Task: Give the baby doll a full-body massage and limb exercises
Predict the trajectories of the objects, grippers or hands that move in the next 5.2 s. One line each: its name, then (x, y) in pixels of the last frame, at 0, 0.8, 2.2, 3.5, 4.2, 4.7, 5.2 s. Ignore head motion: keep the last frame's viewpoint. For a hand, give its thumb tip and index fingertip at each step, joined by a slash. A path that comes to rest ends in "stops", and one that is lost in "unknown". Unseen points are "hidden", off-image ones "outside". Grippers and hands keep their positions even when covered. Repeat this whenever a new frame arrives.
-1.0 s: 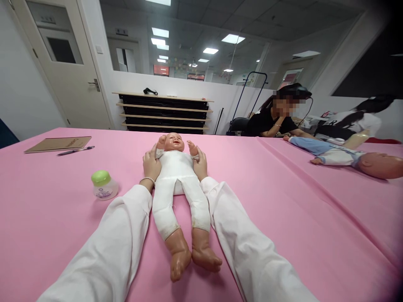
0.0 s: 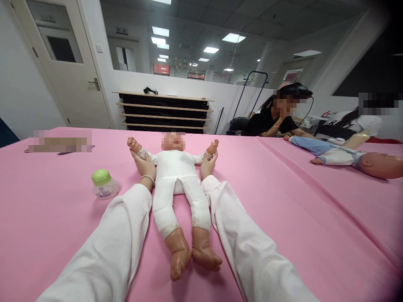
right hand: (207, 153)/(215, 147) (190, 155)/(186, 148) (210, 155)/(214, 153) (195, 156)/(198, 146) (192, 157)/(188, 149) unknown

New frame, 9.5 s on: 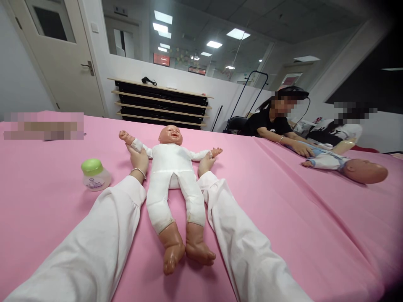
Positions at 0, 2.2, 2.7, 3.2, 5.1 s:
left hand: (142, 149)/(125, 143) (141, 150)/(132, 144) (148, 148)/(136, 132) (154, 151)/(160, 138) unknown
right hand: (209, 152)/(211, 152) (193, 148)/(196, 143) (193, 150)/(193, 139) (187, 151)/(181, 144) (212, 207)/(211, 191)

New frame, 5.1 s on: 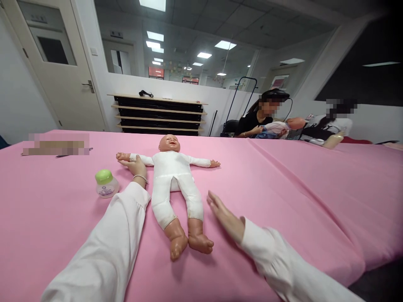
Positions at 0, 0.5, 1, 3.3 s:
right hand: (208, 203)/(207, 190) (201, 244)/(193, 226) (205, 180)/(198, 167) (208, 200)/(210, 182)

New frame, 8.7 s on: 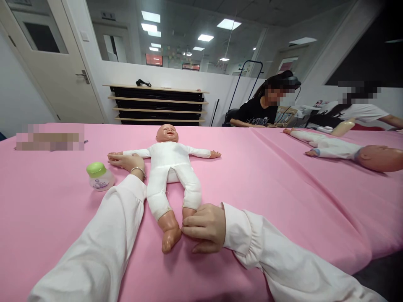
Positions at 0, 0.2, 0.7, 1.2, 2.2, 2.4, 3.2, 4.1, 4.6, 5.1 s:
left hand: (131, 154)/(111, 153) (132, 154)/(112, 154) (140, 157)/(126, 150) (159, 215)/(172, 202) (173, 243)/(191, 231) (173, 243)/(181, 229) (171, 241)/(180, 228) (138, 204)/(143, 190) (141, 177)/(143, 167) (141, 183)/(143, 172)
right hand: (190, 249)/(183, 233) (200, 238)/(184, 224) (208, 171)/(205, 171) (204, 162)/(199, 163) (209, 148)/(208, 145) (209, 150)/(207, 147) unknown

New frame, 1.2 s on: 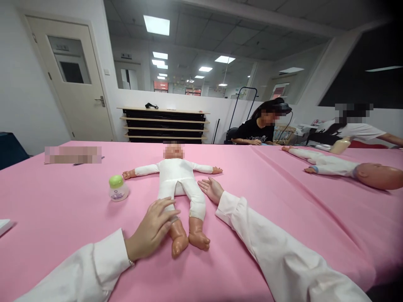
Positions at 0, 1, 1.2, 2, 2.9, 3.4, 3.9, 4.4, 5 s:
left hand: (169, 223)/(179, 212) (180, 249)/(196, 238) (180, 249)/(187, 237) (178, 249)/(186, 237) (153, 209)/(158, 198) (153, 189)/(154, 180) (153, 194)/(155, 185) (165, 228)/(174, 218) (172, 243)/(180, 236)
right hand: (206, 177)/(201, 178) (210, 165)/(209, 162) (210, 167)/(209, 164) unknown

